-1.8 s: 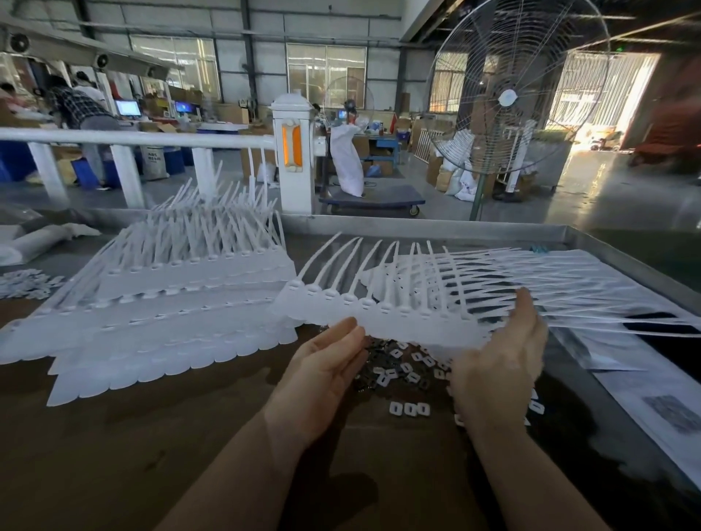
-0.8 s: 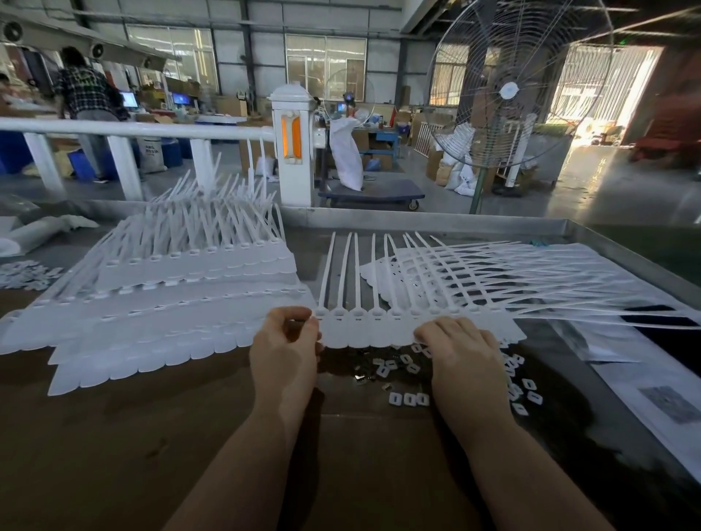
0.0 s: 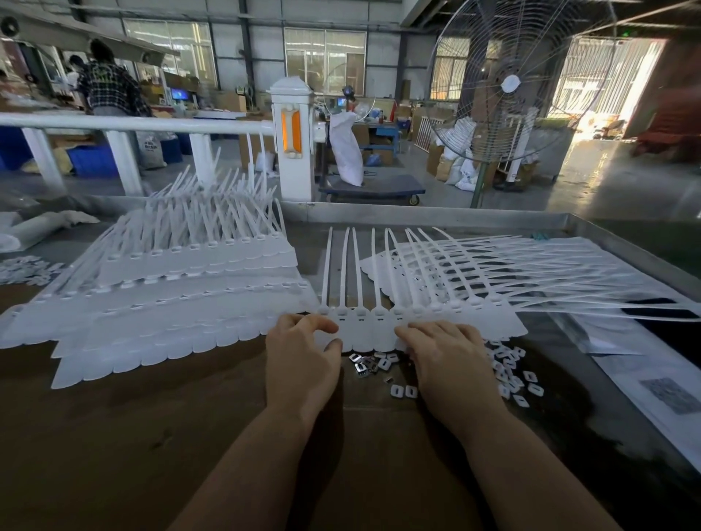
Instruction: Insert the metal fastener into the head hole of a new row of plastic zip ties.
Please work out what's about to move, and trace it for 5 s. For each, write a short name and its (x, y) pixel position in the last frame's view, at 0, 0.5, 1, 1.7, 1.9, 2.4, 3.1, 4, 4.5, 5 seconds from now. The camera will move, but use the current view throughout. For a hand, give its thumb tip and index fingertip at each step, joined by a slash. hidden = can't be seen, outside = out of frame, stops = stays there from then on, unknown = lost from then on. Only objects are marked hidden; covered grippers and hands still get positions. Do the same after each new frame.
row of white plastic zip ties: (415, 311) (416, 312) (415, 313) (416, 315) (415, 314) (415, 315) (417, 316) (417, 325) stops
left hand: (338, 333)/(338, 321) (330, 329)/(323, 303) (321, 332)/(319, 301) (329, 333)/(331, 309) (328, 337)/(332, 312) (380, 354)/(395, 348) (399, 370)/(412, 367) (406, 383)/(406, 377) (363, 334)/(368, 332) (329, 322)/(339, 313)
right hand: (413, 348)/(399, 336) (416, 338)/(406, 319) (421, 339)/(414, 328) (403, 341)/(403, 313) (415, 341)/(408, 327) (417, 346)/(406, 331) (409, 339)/(402, 330) (406, 333)/(402, 331) (413, 341)/(409, 337) (399, 349)/(399, 326)

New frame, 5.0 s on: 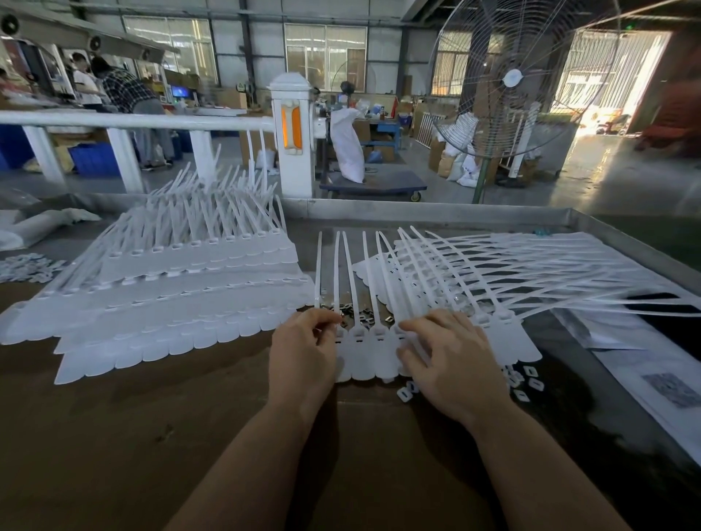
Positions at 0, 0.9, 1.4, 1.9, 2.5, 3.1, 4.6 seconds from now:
small metal fastener: (332, 325) hidden hidden hidden hidden (321, 320) (318, 328)
left hand: (329, 318)/(339, 309) (328, 328)/(328, 321) (341, 333)/(336, 328) (318, 330)/(314, 315) (314, 320)/(301, 308) (326, 320)/(321, 312) (305, 314)/(317, 309)
right hand: (399, 344)/(399, 322) (376, 363)/(380, 322) stops

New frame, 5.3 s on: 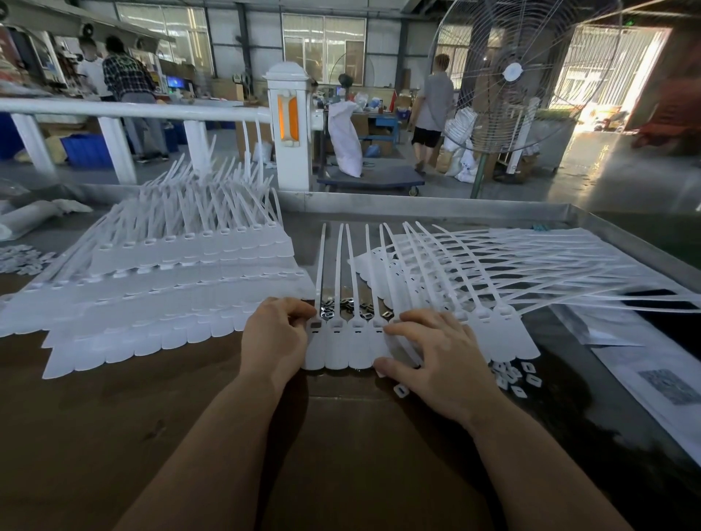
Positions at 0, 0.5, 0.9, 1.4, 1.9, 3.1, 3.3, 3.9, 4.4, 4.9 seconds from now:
small metal fastener: (314, 324) (315, 323) (316, 312) (318, 290) (317, 295) hidden hidden hidden hidden hidden
left hand: (299, 309)/(313, 305) (290, 302)/(300, 290) (286, 298)/(298, 286) (302, 309)/(309, 294) (329, 322)/(323, 298) (360, 339)/(369, 338) (360, 335)/(370, 334) (343, 323)/(357, 314) (353, 335)/(363, 330) (363, 346)/(361, 342)
right hand: (370, 358)/(379, 319) (371, 358)/(380, 318) (370, 365)/(377, 318) (383, 328)/(388, 314) (379, 334)/(387, 318) (376, 352)/(385, 336) (379, 347)/(386, 337) (382, 345)/(385, 337) stops

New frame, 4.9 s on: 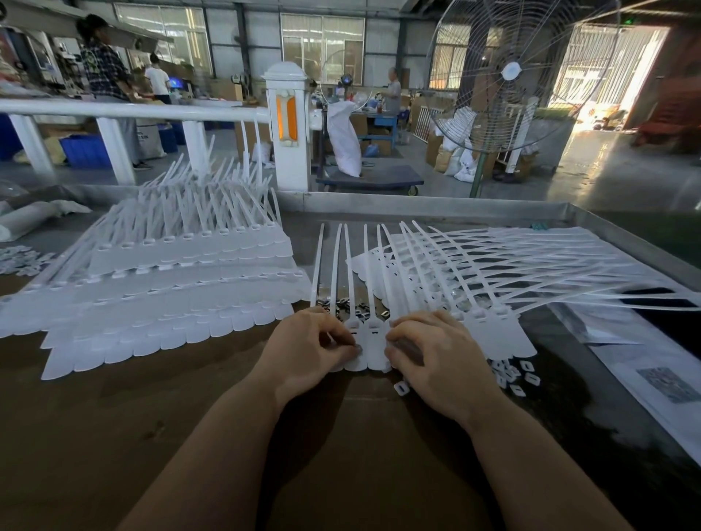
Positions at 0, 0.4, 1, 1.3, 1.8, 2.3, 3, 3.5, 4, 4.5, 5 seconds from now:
small metal fastener: (348, 340) (345, 332) (340, 323) (338, 319) (333, 313) (328, 312) (379, 331) (378, 335) (365, 327) (329, 320) (330, 325)
left hand: (362, 346)/(360, 342) (348, 318)/(348, 318) (365, 345)/(369, 336) (364, 344)/(371, 341) (332, 310)/(339, 307) (321, 305)/(326, 304) (372, 331)/(386, 330) (375, 329)/(380, 320) (359, 323)/(371, 319) (322, 309)/(324, 305) (324, 311)/(326, 304)
right hand: (384, 346)/(385, 335) (384, 346)/(386, 337) (387, 346)/(386, 337) (387, 346)/(386, 336) (386, 344)/(385, 336) (384, 346)/(384, 337) (384, 336)/(377, 329) (382, 331)/(380, 339) (379, 337)/(381, 341) (376, 349)/(380, 353) (378, 350)/(380, 353)

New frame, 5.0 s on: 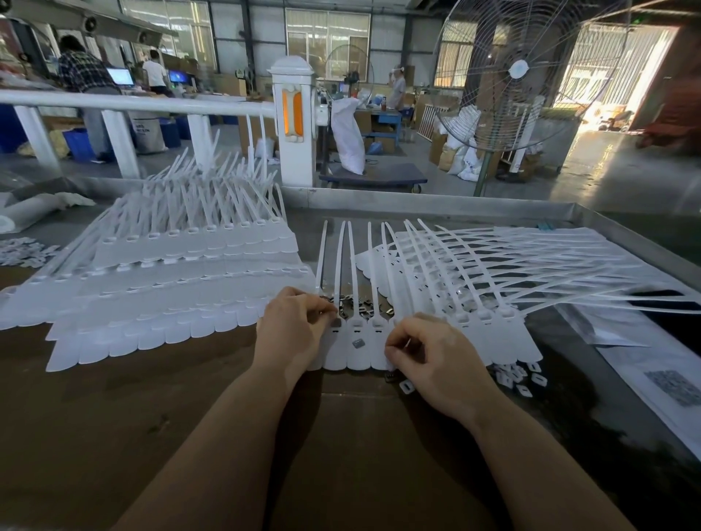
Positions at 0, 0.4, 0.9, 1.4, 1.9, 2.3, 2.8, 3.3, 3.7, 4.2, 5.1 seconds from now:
small metal fastener: (358, 343) (358, 343) (358, 343) (358, 343) (360, 341) (361, 343) (365, 344) (373, 352) (385, 368) (354, 316) (360, 317)
left hand: (330, 308)/(332, 300) (359, 329)/(357, 329) (318, 311)/(335, 305) (310, 311)/(336, 308) (364, 332)/(360, 327) (365, 333)/(366, 331) (368, 333)/(370, 327) (378, 345)/(380, 342) (392, 364)/(391, 365) (356, 314)/(361, 314) (361, 307)/(359, 306)

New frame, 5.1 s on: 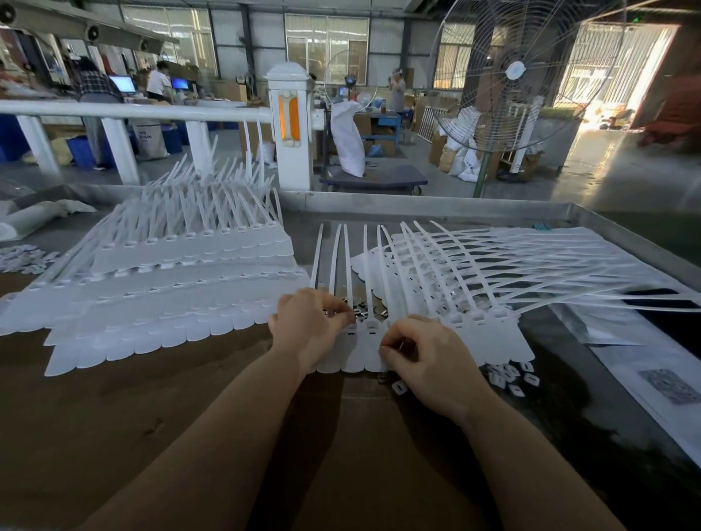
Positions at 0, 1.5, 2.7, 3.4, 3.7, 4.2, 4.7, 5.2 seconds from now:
left hand: (354, 310)/(352, 309) (389, 378)/(388, 377) (348, 340)/(370, 351) (373, 353)/(366, 347) (382, 371)/(377, 367) (384, 376)/(380, 369) (363, 334)/(364, 334) (365, 302)/(365, 304)
right hand: (377, 347)/(380, 351) (401, 317)/(403, 326) (408, 327)/(403, 327) (397, 331)/(388, 302) (398, 332)/(387, 313) (395, 335)/(385, 328) (395, 340)/(382, 335) (391, 340)/(381, 336)

